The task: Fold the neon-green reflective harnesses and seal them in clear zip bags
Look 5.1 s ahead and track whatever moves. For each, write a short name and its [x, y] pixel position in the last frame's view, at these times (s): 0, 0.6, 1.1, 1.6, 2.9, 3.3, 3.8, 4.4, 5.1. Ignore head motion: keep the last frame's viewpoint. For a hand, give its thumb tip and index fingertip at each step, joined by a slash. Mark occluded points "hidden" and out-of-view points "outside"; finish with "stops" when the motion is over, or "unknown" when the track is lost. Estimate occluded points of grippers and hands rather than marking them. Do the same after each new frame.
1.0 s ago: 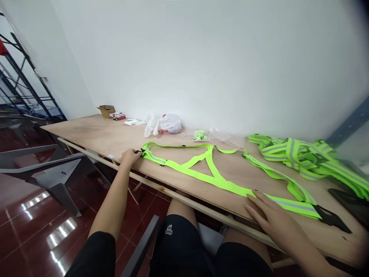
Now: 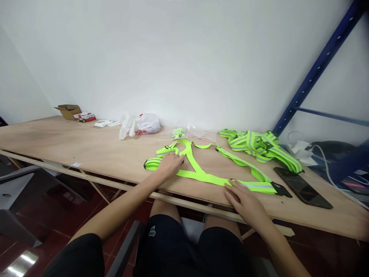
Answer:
left hand: [180, 162]/[180, 162] [178, 183]/[181, 177] [182, 180]/[186, 169] [181, 180]/[187, 172] [183, 181]/[189, 172] [182, 181]/[189, 172] [182, 181]/[185, 165] [182, 181]/[186, 168] [182, 182]/[188, 171]
right hand: [226, 192]/[223, 187] [227, 194]/[223, 189] [199, 160]/[202, 163] [161, 150]/[163, 152] [188, 129]/[189, 127] [190, 135]/[191, 135] [190, 162]/[188, 154] [186, 151]/[177, 148] [187, 151]/[184, 151]

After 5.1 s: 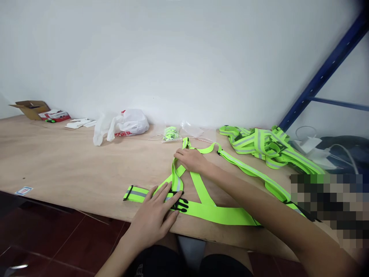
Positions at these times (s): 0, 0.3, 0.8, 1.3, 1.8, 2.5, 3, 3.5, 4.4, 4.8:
neon-green reflective harness with black buckle: [198, 185] [200, 185] [198, 184] [192, 181] [195, 178] [195, 178] [198, 183] [201, 186] stops
right hand: [181, 159]/[178, 159] [175, 163]/[184, 169] [163, 156]/[177, 162] [169, 159]/[175, 154] [178, 137]/[179, 138] [188, 124]/[189, 121] [207, 144]/[204, 141] [304, 203]/[291, 188] [304, 197]/[301, 187] [218, 209]/[210, 195]

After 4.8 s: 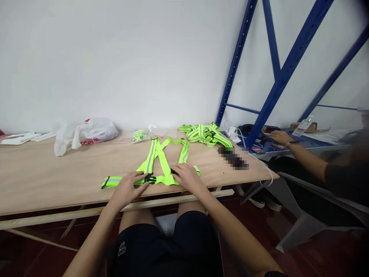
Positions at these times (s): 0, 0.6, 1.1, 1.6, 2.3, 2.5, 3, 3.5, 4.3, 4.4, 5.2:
left hand: [149, 182]/[149, 174] [148, 182]/[149, 174] [149, 181]/[149, 174] [149, 180]/[149, 171] [152, 179]/[153, 172] [152, 179]/[153, 172] [151, 176]/[150, 167] [152, 178]/[150, 168] [158, 179]/[156, 169] [159, 180]/[157, 170] [163, 180]/[160, 171]
right hand: [176, 174]/[170, 167] [191, 175]/[190, 160] [193, 171]/[184, 160] [184, 166]/[179, 161] [183, 157]/[182, 150] [174, 158]/[174, 150] [171, 173]/[169, 165] [171, 176]/[169, 167] [173, 177]/[172, 169] [173, 178]/[171, 170] [171, 178]/[170, 172]

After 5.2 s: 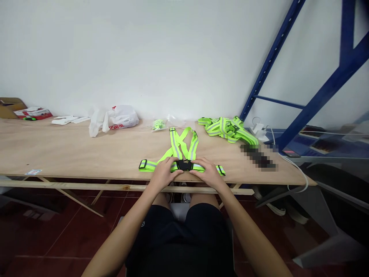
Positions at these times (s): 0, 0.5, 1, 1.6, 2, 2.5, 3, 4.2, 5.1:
left hand: [182, 170]/[180, 161] [159, 162]/[158, 152] [148, 168]/[149, 161] [151, 167]/[152, 160] [147, 164]/[149, 157] [151, 167]/[150, 159] [151, 170]/[150, 163] [182, 173]/[185, 168] [182, 173]/[184, 165]
right hand: [191, 169]/[190, 163] [211, 165]/[210, 155] [222, 174]/[219, 165] [235, 162]/[227, 155] [232, 163]/[224, 155] [226, 169]/[222, 157] [230, 172]/[225, 162] [199, 173]/[196, 167] [200, 172]/[197, 170]

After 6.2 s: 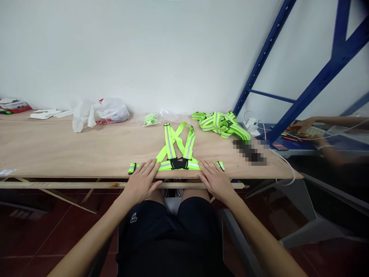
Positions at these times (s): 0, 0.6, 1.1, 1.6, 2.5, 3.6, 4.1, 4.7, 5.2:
left hand: [162, 181]/[162, 164] [157, 179]/[157, 163] [180, 169]/[186, 157] [197, 167]/[205, 166] [196, 168]/[201, 171] unknown
right hand: [200, 175]/[195, 164] [200, 176]/[198, 164] [200, 153]/[196, 154] [195, 130]/[195, 128] [188, 130]/[186, 127] [185, 129]/[184, 127] [183, 130]/[182, 129] [183, 131]/[182, 130] [182, 131]/[178, 128]

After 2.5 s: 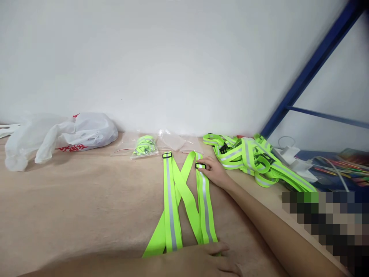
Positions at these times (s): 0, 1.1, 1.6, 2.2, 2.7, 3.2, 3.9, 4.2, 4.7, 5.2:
right hand: [199, 167]/[196, 161] [195, 165]/[194, 161] [192, 167]/[189, 164] [191, 167]/[190, 164] [190, 169]/[184, 162] [190, 170]/[185, 165] [195, 169]/[192, 163] [195, 168]/[191, 163] [195, 167]/[191, 161] [196, 165]/[191, 159]

